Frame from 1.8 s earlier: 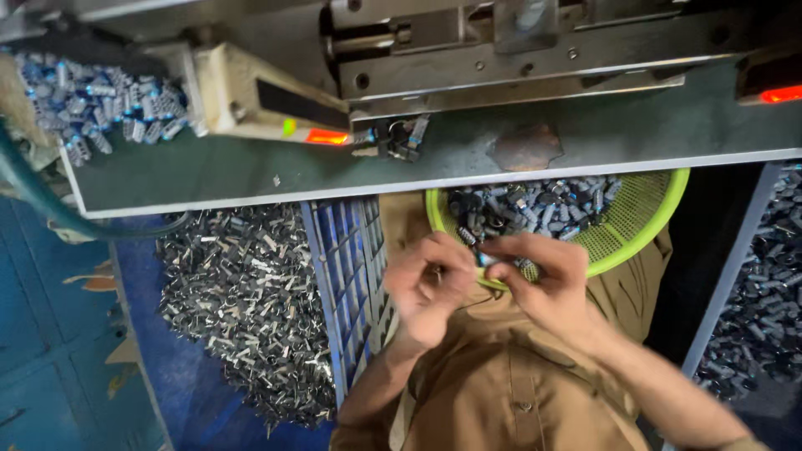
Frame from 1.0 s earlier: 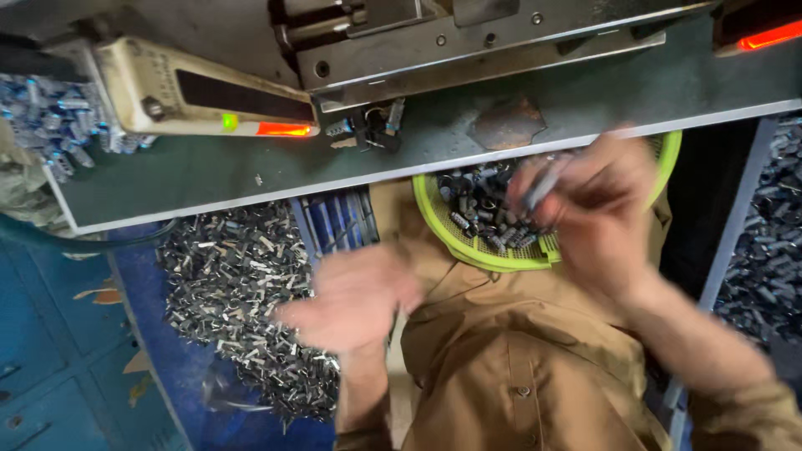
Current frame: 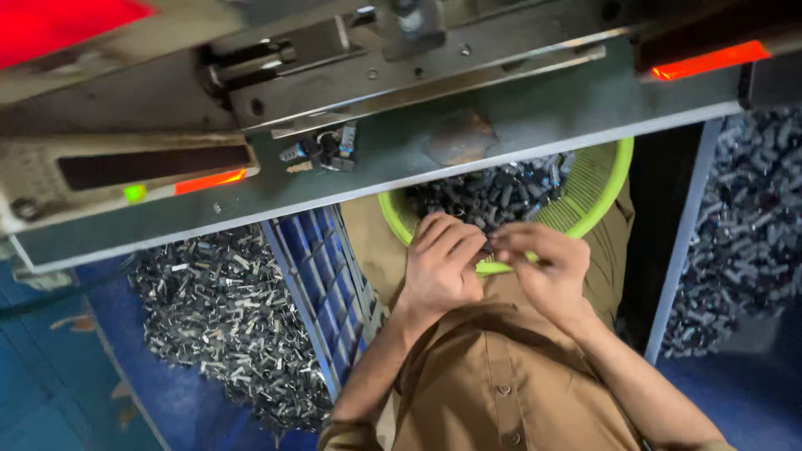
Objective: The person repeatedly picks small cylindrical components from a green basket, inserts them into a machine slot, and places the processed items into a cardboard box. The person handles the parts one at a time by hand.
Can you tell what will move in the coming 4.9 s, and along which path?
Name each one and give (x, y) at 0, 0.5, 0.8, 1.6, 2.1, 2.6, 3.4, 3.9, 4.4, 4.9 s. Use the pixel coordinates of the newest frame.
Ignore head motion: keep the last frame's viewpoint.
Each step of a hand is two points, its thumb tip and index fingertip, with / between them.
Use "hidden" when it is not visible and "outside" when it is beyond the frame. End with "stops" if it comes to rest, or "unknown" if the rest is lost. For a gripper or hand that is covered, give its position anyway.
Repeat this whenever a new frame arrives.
grey lock cylinder with blue end: (491, 244) (502, 223) (510, 171) (799, 118) hidden hidden hidden hidden hidden hidden
grey lock cylinder with blue end: hidden hidden hidden (431, 258) (469, 256) (497, 241) (488, 194) hidden hidden hidden
black-headed keys: hidden hidden hidden (416, 270) (447, 281) (459, 258) hidden hidden hidden hidden
left hand: (475, 256)/(479, 242) (466, 269)/(467, 266) (419, 254)/(428, 243) (451, 263)/(450, 240) (476, 284)/(474, 278) (467, 264)/(465, 249) (470, 201)/(475, 171) (465, 208)/(471, 198) (458, 199)/(459, 188) (469, 196)/(465, 183)
right hand: (500, 247)/(495, 233) (505, 208)/(515, 210) (511, 189)/(524, 159) (768, 120)/(793, 142) (466, 270)/(465, 239) (503, 235)/(520, 219) (486, 208)/(487, 184) (387, 79)/(353, 20) outside outside

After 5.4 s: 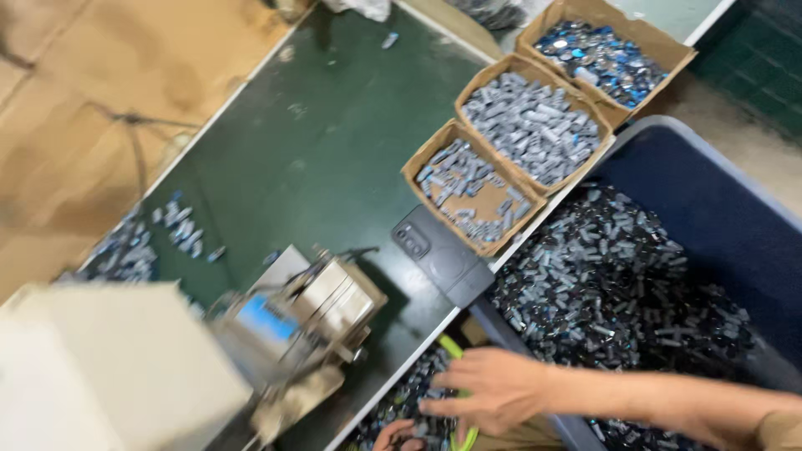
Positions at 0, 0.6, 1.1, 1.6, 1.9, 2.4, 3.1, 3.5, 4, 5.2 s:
left hand: (421, 404)/(406, 385) outside outside outside outside outside outside outside/(392, 448) (374, 400)/(366, 392) outside
right hand: (461, 422)/(426, 407) outside/(381, 431) (362, 445)/(364, 434) (295, 371)/(279, 382) (290, 344)/(282, 350) outside (372, 437)/(370, 422) (288, 360)/(280, 369) (278, 377)/(265, 383) (383, 430)/(384, 410)

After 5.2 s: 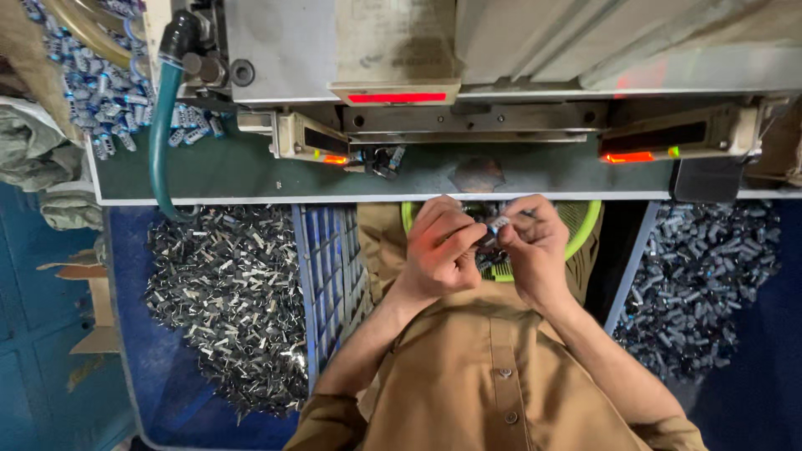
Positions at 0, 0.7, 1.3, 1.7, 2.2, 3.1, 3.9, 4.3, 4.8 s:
grey lock cylinder with blue end: hidden hidden hidden (466, 225) (483, 228) (491, 212) (549, 218) hidden hidden
left hand: (477, 230)/(485, 223) (443, 237)/(446, 230) (448, 231)/(456, 244) (461, 236)/(448, 218) (470, 243)/(456, 234) (412, 260)/(407, 249) (461, 253)/(452, 223) (433, 231)/(395, 194) (435, 225)/(409, 199)
right hand: (503, 228)/(511, 215) (515, 94)/(505, 92) (521, 135)/(499, 124) (486, 230)/(483, 228) (486, 228)/(502, 219) (485, 222)/(505, 208) (570, 210)/(579, 206) outside outside

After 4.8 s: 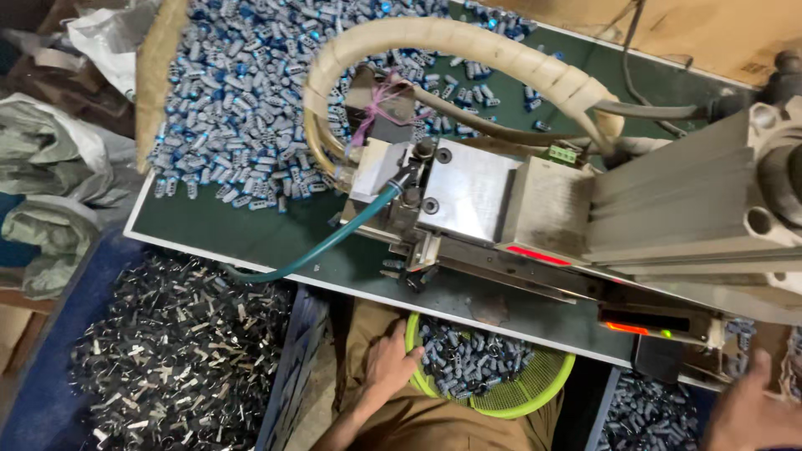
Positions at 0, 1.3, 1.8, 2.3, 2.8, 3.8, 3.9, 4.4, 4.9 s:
grey lock cylinder with blue end: hidden hidden (494, 363) (493, 334) hidden hidden hidden hidden hidden
left hand: (425, 346)/(404, 315) (440, 361)/(438, 347) (491, 366)/(494, 348) (480, 342)/(474, 336) (489, 309)/(466, 309) (466, 345)/(463, 336) (456, 344)/(453, 331) (456, 352)/(467, 332) (430, 392)/(453, 382)
right hand: (770, 338)/(793, 344) (471, 346)/(479, 339) (494, 362)/(489, 350) (484, 331)/(501, 317) (516, 248)/(516, 249) (451, 353)/(451, 343) (448, 349)/(447, 340) (463, 342)/(465, 333) (453, 358)/(468, 351)

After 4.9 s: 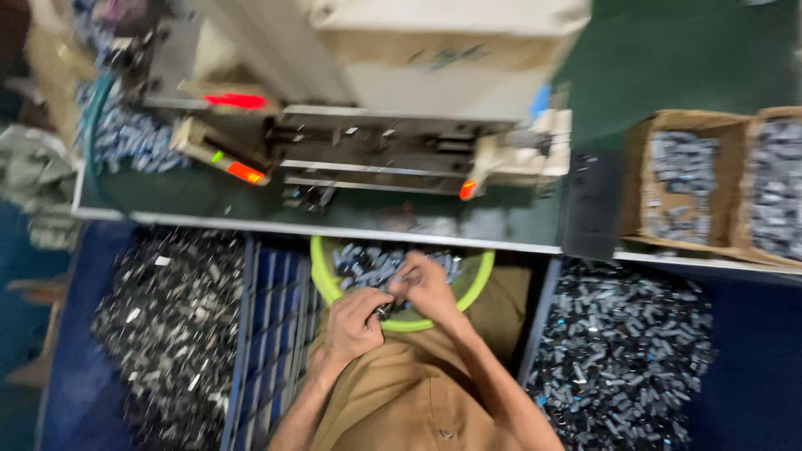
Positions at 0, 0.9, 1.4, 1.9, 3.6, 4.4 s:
black-headed keys: hidden hidden hidden hidden (368, 322) (345, 294)
left hand: (369, 312)/(385, 298) (396, 359)/(387, 352) (397, 367)/(401, 355) (407, 294)/(408, 276) (362, 326)/(369, 299) (358, 303)/(356, 293)
right hand: (386, 276)/(399, 266) (469, 169)/(465, 172) unknown

